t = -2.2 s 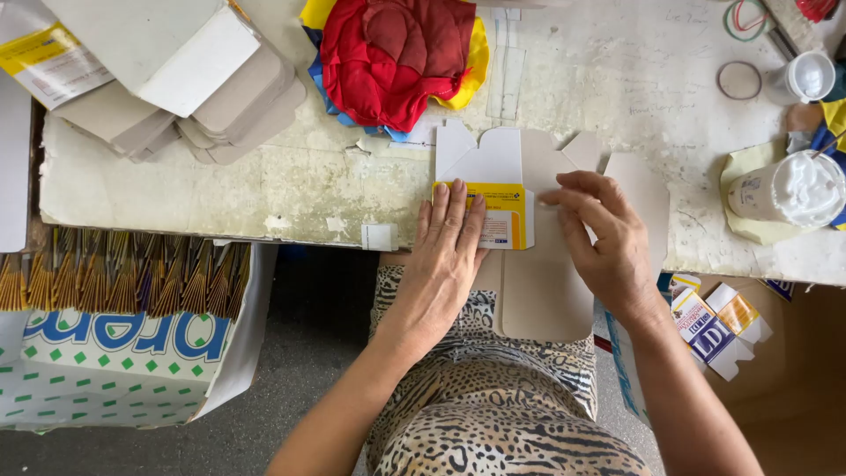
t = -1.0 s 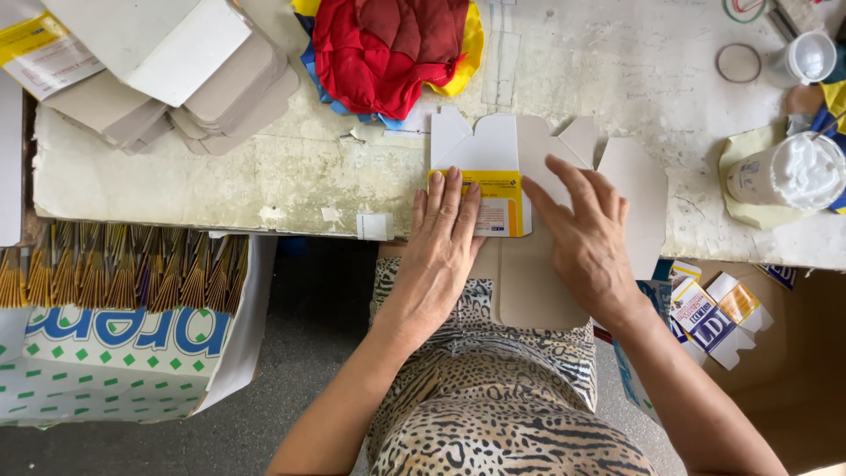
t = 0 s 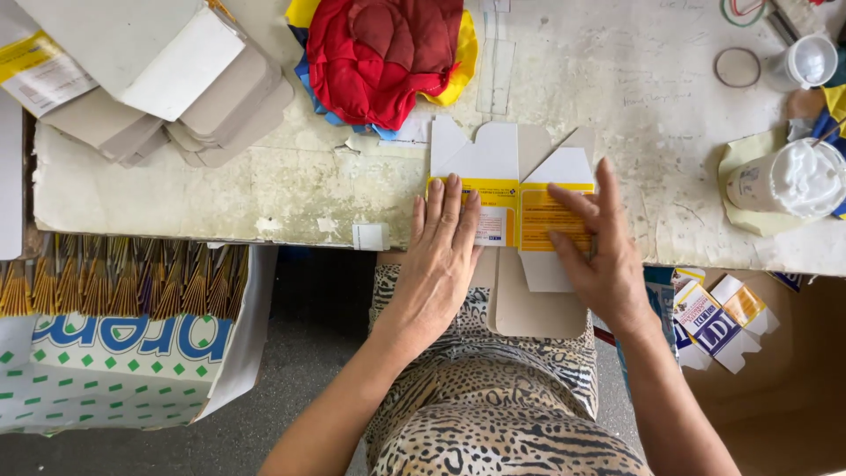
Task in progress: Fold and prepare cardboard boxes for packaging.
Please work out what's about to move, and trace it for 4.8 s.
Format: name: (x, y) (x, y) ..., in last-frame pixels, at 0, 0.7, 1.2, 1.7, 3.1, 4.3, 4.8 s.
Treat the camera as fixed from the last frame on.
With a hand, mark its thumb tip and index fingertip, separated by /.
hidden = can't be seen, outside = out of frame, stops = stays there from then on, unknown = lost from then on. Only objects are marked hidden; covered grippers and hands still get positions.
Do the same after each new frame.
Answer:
yellow and white cardboard box blank: hidden hidden hidden outside (529, 211) (544, 224) (530, 218)
left hand: (480, 246)/(472, 193) (513, 257)/(517, 211) (506, 251)/(512, 207) (503, 249)/(514, 206) (467, 235)/(455, 179) (484, 244)/(486, 192) (484, 240)/(481, 192)
right hand: (559, 232)/(619, 162) (705, 57)/outside unknown

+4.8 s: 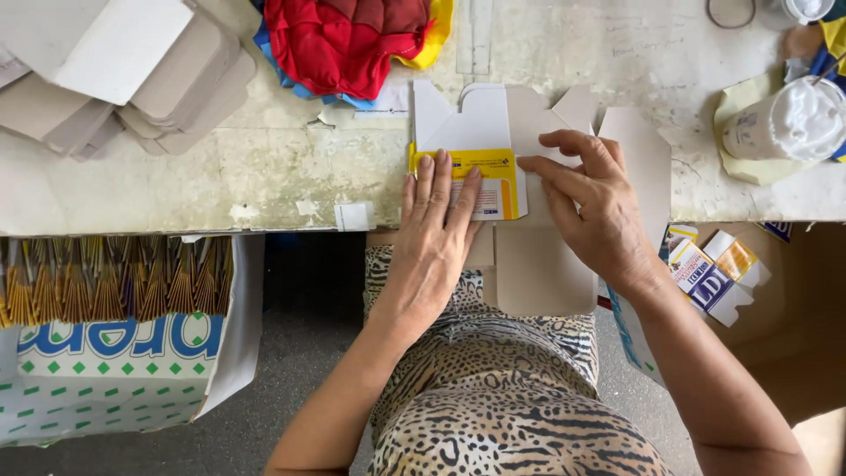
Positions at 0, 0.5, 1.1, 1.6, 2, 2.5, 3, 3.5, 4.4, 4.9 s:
red, yellow and blue cloth-wrapped weight: (350, 29) (350, 29) (350, 29) (350, 29) (350, 29) (350, 29) (352, 25) (439, 131) outside outside
left hand: (478, 222)/(472, 170) (476, 221)/(474, 170) (478, 223)/(473, 171) (478, 225)/(472, 171) (479, 222)/(473, 168) (477, 225)/(474, 166) (392, 59)/outside (482, 176)/(505, 131) (493, 199)/(519, 153) (521, 218)/(519, 170)
right hand: (550, 183)/(524, 160) (570, 202)/(527, 177) (564, 204)/(518, 176) (639, 233)/(673, 184) (617, 219)/(728, 130) (536, 207)/(567, 138) (536, 207)/(565, 143) (540, 209)/(555, 143) (537, 213)/(552, 145) unknown

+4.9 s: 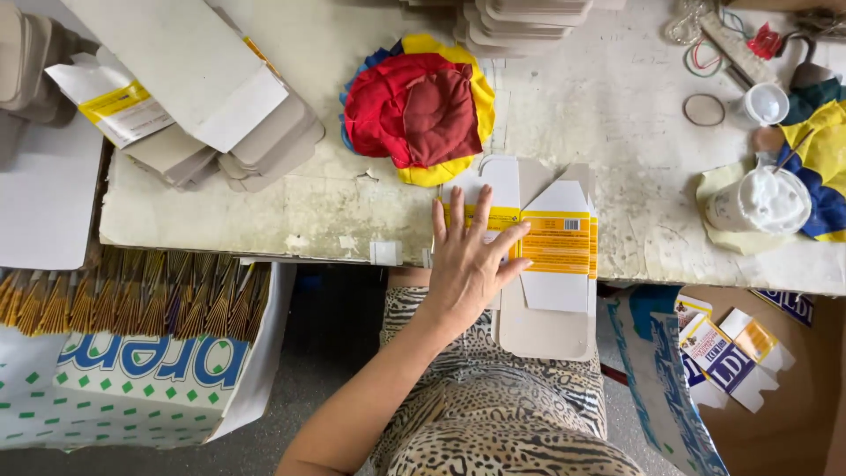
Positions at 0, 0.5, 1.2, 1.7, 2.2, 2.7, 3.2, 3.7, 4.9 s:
yellow and white cardboard box blank: hidden hidden (504, 227) (533, 244) stops
left hand: (526, 263)/(524, 222) (522, 266)/(517, 225) (487, 273)/(489, 254) (459, 264)/(454, 202) (487, 266)/(473, 209) (471, 220)/(455, 175) (491, 264)/(485, 199) (490, 267)/(480, 208) (490, 271)/(480, 212)

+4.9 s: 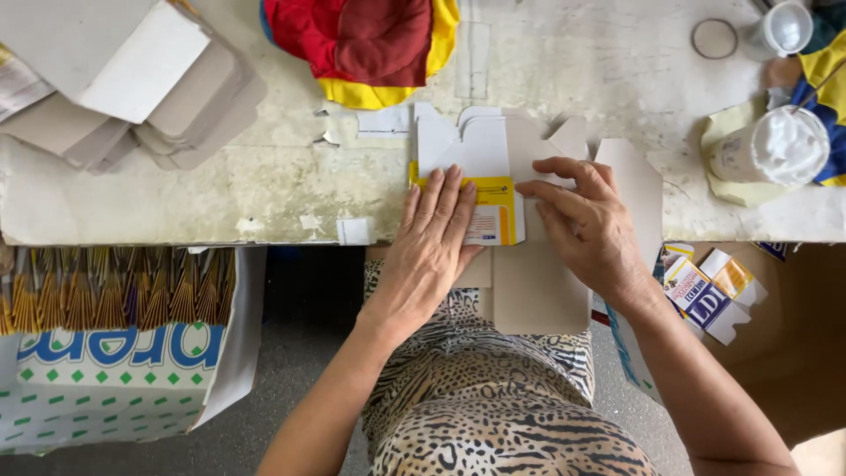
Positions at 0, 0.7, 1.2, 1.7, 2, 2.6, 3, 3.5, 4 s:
red, yellow and blue cloth-wrapped weight: (362, 30) (362, 30) (362, 30) (362, 30) (362, 30) (362, 30) (362, 30) (361, 35) (439, 161)
left hand: (479, 249)/(466, 184) (480, 251)/(470, 188) (482, 254)/(471, 189) (481, 253)/(470, 189) (480, 252)/(467, 188) (480, 247)/(466, 185) (480, 250)/(468, 184) (430, 99)/(427, 48) (484, 191)/(509, 152)
right hand: (543, 206)/(523, 186) (548, 211)/(513, 191) (564, 222)/(517, 196) (560, 236)/(514, 201) (612, 265)/(592, 240) (554, 223)/(620, 152) (536, 225)/(562, 164) (536, 225)/(558, 169) (540, 226)/(575, 169)

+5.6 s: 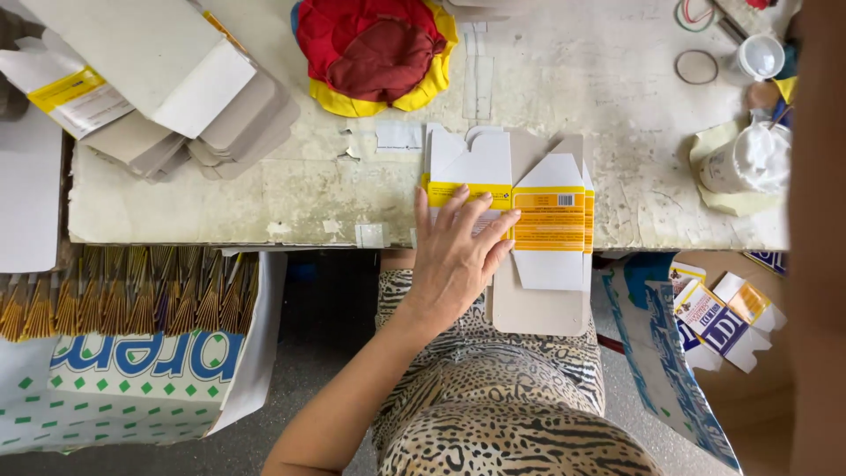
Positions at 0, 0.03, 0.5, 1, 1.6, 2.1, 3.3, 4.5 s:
yellow and white cardboard box blank: hidden hidden hidden hidden (499, 206) (495, 213) (530, 227) (521, 226)
left hand: (510, 247)/(513, 215) (510, 246)/(513, 214) (506, 246)/(511, 214) (505, 245)/(511, 212) (491, 259)/(485, 245) (433, 266)/(419, 206) (466, 250)/(475, 206) (480, 251)/(477, 208)

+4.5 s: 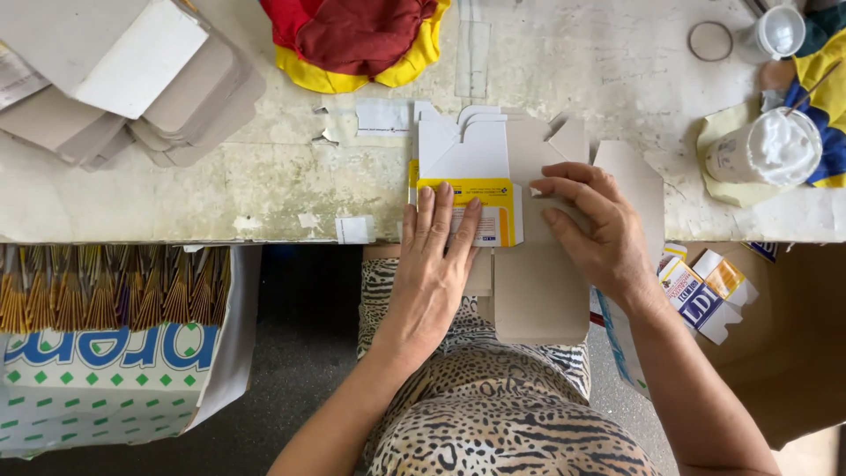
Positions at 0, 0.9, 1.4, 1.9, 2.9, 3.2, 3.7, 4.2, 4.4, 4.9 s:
right hand: (550, 214)/(539, 187) (541, 220)/(530, 190) (538, 218)/(520, 199) (543, 204)/(514, 185) (549, 223)/(524, 199) (553, 235)/(516, 208) (568, 285)/(538, 266) (679, 248)/(763, 173) (550, 240)/(597, 161) (532, 237)/(549, 179)

